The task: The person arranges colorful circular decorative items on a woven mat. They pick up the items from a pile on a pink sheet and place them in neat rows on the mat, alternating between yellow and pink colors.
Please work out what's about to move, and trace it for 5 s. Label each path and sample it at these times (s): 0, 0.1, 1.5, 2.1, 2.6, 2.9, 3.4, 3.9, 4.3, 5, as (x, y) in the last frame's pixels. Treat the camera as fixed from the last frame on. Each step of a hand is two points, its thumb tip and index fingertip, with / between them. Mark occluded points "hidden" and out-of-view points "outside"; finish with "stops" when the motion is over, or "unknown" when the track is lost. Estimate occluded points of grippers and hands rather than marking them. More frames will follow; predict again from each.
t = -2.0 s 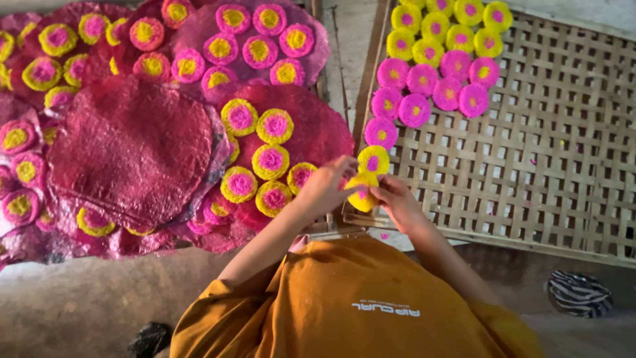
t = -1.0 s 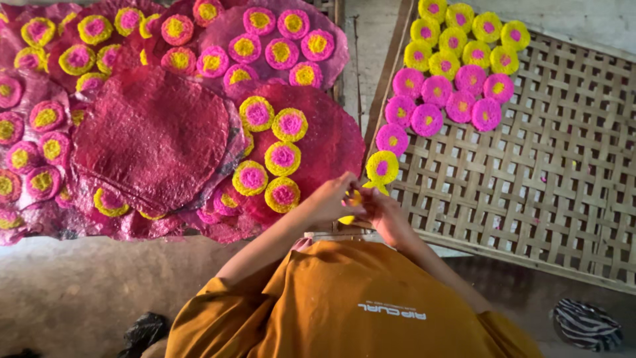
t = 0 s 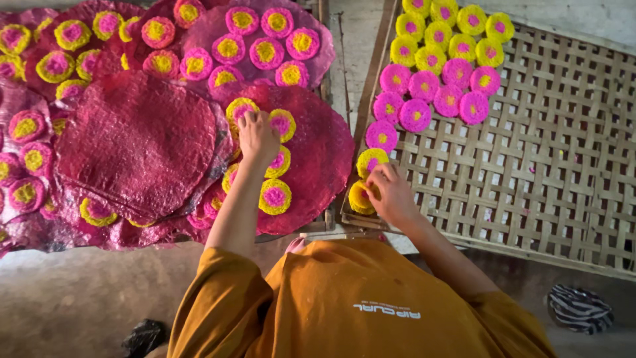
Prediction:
yellow disc with pink center: (366, 192) (367, 193) (405, 140) stops
yellow disc with pink center: (280, 125) (283, 125) (382, 180) (399, 175) (398, 168) stops
yellow disc with pink center: (277, 160) (277, 160) (277, 160) (277, 160) (272, 158) (327, 181) (383, 201) stops
yellow disc with pink center: (274, 197) (274, 197) (274, 197) (274, 197) (274, 197) (274, 197) (270, 191) (286, 204) (418, 158) (426, 126)
round dark red plastic sheet: (293, 156) (293, 156) (293, 156) (293, 156) (293, 156) (293, 156) (293, 156) (293, 156) (293, 156) (276, 151)
left hand: (275, 130)/(266, 116) (275, 129)/(269, 117) (380, 183)/(376, 157) (261, 151)/(252, 133) (270, 157)/(259, 147) (332, 193)/(323, 172) (270, 191)/(267, 171) (293, 211)/(288, 192) (350, 180)/(341, 158) (310, 155)/(308, 151)
right hand: (367, 192)/(370, 184) (368, 199)/(369, 191) (410, 173)/(395, 167) (408, 178)/(411, 163) (401, 171)/(411, 153) (373, 187)/(353, 185) (388, 206)/(394, 194) (380, 205)/(382, 192) (412, 169)/(408, 159) (443, 129)/(462, 116)

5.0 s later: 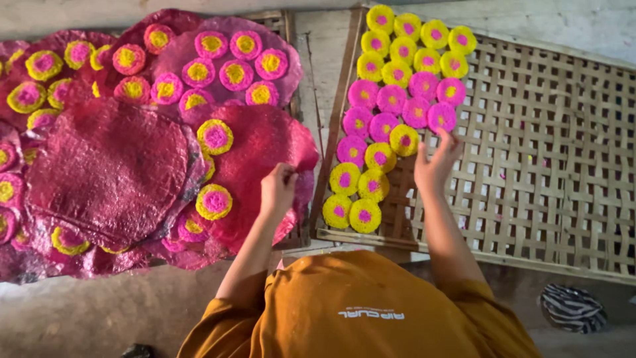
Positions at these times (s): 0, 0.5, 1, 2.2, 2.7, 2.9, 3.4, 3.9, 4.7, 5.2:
yellow disc with pink center: (215, 136) (294, 149) (301, 144) (423, 157) (432, 145) (432, 145) (432, 145) (432, 145) (435, 140) (435, 140)
yellow disc with pink center: (214, 201) (280, 209) (291, 212) (291, 212) (291, 212) (292, 194) (280, 141) stops
yellow disc with pink center: (207, 167) (273, 177) (280, 179) (280, 179) (280, 179) (262, 169) (252, 140) (364, 158) (401, 174) (401, 174)
round dark red plastic sheet: (254, 174) (330, 192) (336, 193) (336, 193) (336, 193) (314, 152) (281, 105) stops
left hand: (293, 174)/(291, 169) (339, 194)/(336, 176) (299, 148)/(282, 137) (393, 156)/(395, 139) (303, 143)/(298, 132) (252, 127)/(245, 119) (293, 142)/(277, 131) (368, 168)/(357, 143) (316, 160)/(309, 148) (271, 159)/(264, 149)
right hand: (421, 144)/(438, 131) (434, 163)/(443, 152) (397, 171)/(400, 162) (423, 158)/(436, 145) (410, 164)/(415, 155) (409, 163)/(412, 155) (346, 174)/(344, 167) (375, 159)/(364, 152) (415, 147)/(422, 138) (412, 141)/(422, 132)

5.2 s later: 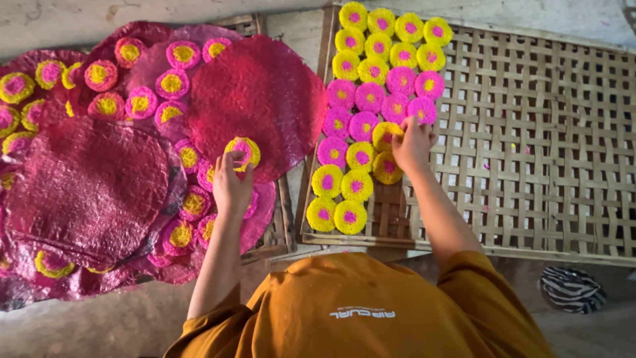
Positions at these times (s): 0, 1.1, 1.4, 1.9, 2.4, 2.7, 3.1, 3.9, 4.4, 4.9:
yellow disc with pink center: (414, 133) (431, 142) (417, 146) (408, 140) stops
yellow disc with pink center: (242, 154) (241, 159) (242, 159) (327, 172) (411, 177) (406, 175) (400, 167) stops
round dark red plastic sheet: (255, 106) (255, 106) (255, 106) (255, 106) (255, 106) (255, 106) (240, 116) (72, 191) stops
round translucent pink plastic sheet: (219, 207) (219, 207) (219, 207) (219, 207) (219, 207) (219, 207) (219, 207) (219, 207) (210, 196) (225, 196)
pink disc with yellow center: (236, 157) (236, 157) (236, 157) (236, 157) (236, 157) (236, 157) (236, 157) (236, 157) (236, 157) (268, 165)
pink disc with yellow center: (208, 137) (208, 137) (208, 137) (208, 137) (208, 137) (208, 137) (208, 137) (208, 137) (208, 137) (242, 143)
pink disc with yellow center: (233, 205) (233, 205) (233, 205) (233, 205) (233, 205) (233, 205) (233, 205) (233, 205) (233, 205) (267, 204)
pink disc with yellow center: (187, 156) (187, 156) (187, 156) (187, 156) (187, 156) (187, 156) (187, 156) (187, 156) (187, 156) (213, 160)
pink disc with yellow center: (210, 178) (210, 178) (210, 178) (210, 178) (210, 178) (210, 178) (210, 178) (210, 178) (210, 178) (244, 180)
pink disc with yellow center: (180, 235) (180, 235) (180, 235) (180, 235) (180, 235) (180, 235) (180, 235) (180, 235) (186, 234) (194, 233)
pink disc with yellow center: (210, 231) (210, 231) (210, 231) (210, 231) (210, 231) (210, 231) (210, 231) (210, 231) (210, 231) (239, 233)
left hand: (251, 165)/(242, 155) (233, 160)/(219, 153) (237, 154)/(223, 145) (330, 172)/(322, 155) (392, 194)/(400, 176) (313, 154)/(308, 140) (208, 141)/(180, 135) (39, 213)/outside (197, 195)/(180, 177) (248, 181)/(242, 163)
right hand: (394, 136)/(403, 126) (430, 141)/(443, 134) (419, 142)/(432, 135) (367, 168)/(351, 169) (407, 175)/(407, 168) (412, 175)/(429, 158) (419, 191)/(428, 178) (272, 185)/(278, 174) (277, 171)/(291, 155) (295, 182)/(303, 170)

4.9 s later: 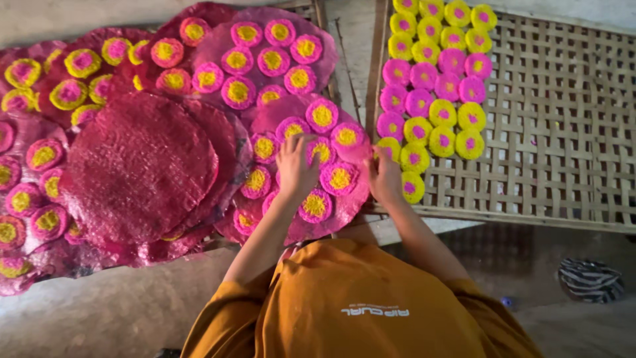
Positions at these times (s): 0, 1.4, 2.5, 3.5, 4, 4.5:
round translucent pink plastic sheet: (300, 169) (313, 159) stops
pink disc with yellow center: (347, 137) (439, 160) stops
pink disc with yellow center: (322, 115) (319, 110) (446, 180) (453, 190) stops
pink disc with yellow center: (340, 178) (333, 177) (339, 173) (466, 165) (473, 168) (473, 168)
pink disc with yellow center: (293, 131) hidden (296, 122) (293, 127) (380, 157) (469, 190)
pink disc with yellow center: (273, 204) hidden (294, 197) stops
left hand: (319, 156)/(315, 137) (313, 110)/(303, 100) (338, 170)/(337, 148) (293, 133)/(277, 120) (380, 166)/(373, 159) (361, 173)/(350, 153)
right hand: (367, 157)/(374, 146) (441, 161)/(460, 142) (446, 179)/(455, 167) (467, 165)/(480, 153) (420, 170)/(404, 165) (476, 191)/(480, 182)

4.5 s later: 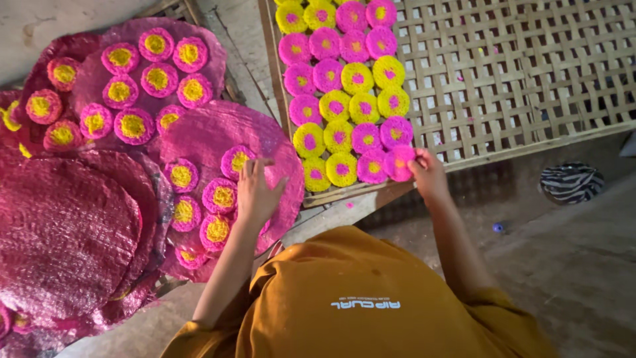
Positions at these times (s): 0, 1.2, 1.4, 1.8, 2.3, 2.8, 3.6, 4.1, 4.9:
round translucent pink plastic sheet: (231, 182) (238, 172) (319, 117) (444, 102) (415, 115) stops
pink disc with yellow center: (400, 163) (397, 176) (396, 179) (396, 179) (396, 179) (396, 179) (396, 179) (396, 179) hidden
pink disc with yellow center: (240, 162) (248, 162) (331, 116) (454, 99) (431, 122) stops
pink disc with yellow center: (181, 176) (168, 171) (269, 87) (406, 64) (391, 76) (398, 44) outside stops
pink disc with yellow center: (184, 212) (181, 192) (255, 110) (385, 87) (373, 98) (363, 107) (363, 107) (359, 101) outside
pink disc with yellow center: (223, 197) (224, 193) (295, 132) (415, 111) (398, 127) stops
pink disc with yellow center: (217, 232) (212, 220) (271, 155) (392, 128) (372, 140) stops
pink disc with yellow center: hidden (252, 220) (302, 173) (416, 148) (403, 155) stops
left hand: (283, 179)/(266, 163) (175, 215)/(162, 202) (234, 146)/(226, 126) (368, 109)/(364, 81) (382, 90)/(384, 67) (403, 29)/(398, 16) outside (368, 88)/(369, 65) (446, 41)/(441, 23)
right hand: (410, 162)/(413, 150) (259, 119)/(262, 115) (372, 84)/(375, 81) (517, 67)/(523, 63) (406, 91)/(405, 81) (413, 31)/(414, 21) outside (387, 94)/(379, 84) outside

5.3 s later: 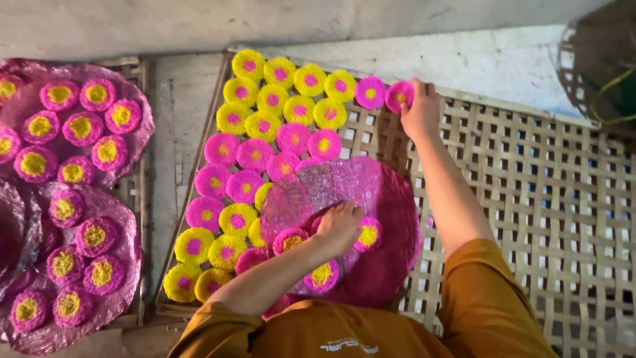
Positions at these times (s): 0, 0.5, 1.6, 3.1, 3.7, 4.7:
round translucent pink plastic sheet: (341, 233) (341, 233) (341, 233) (355, 234) (325, 220) (341, 204)
pink disc with yellow center: (367, 235) (394, 250) (409, 114) stops
pink disc with yellow center: (400, 97) (388, 104) stops
pink disc with yellow center: (319, 246) (319, 246) (324, 241) (342, 127) stops
pink disc with yellow center: (291, 243) (291, 243) (291, 243) (318, 235) (377, 130) (375, 131)
pink disc with yellow center: (321, 273) (321, 273) (321, 273) hidden (303, 253) (393, 225)
left hand: (360, 231)/(360, 214) (398, 259)/(391, 242) (317, 247)/(315, 228) (297, 238)/(293, 237) (251, 231)/(252, 231) (313, 247)/(323, 232)
right hand: (404, 106)/(413, 84) (402, 242)/(390, 240) (377, 196)/(378, 188) (313, 243)/(313, 234) (386, 135)/(386, 124) (405, 225)/(398, 217)

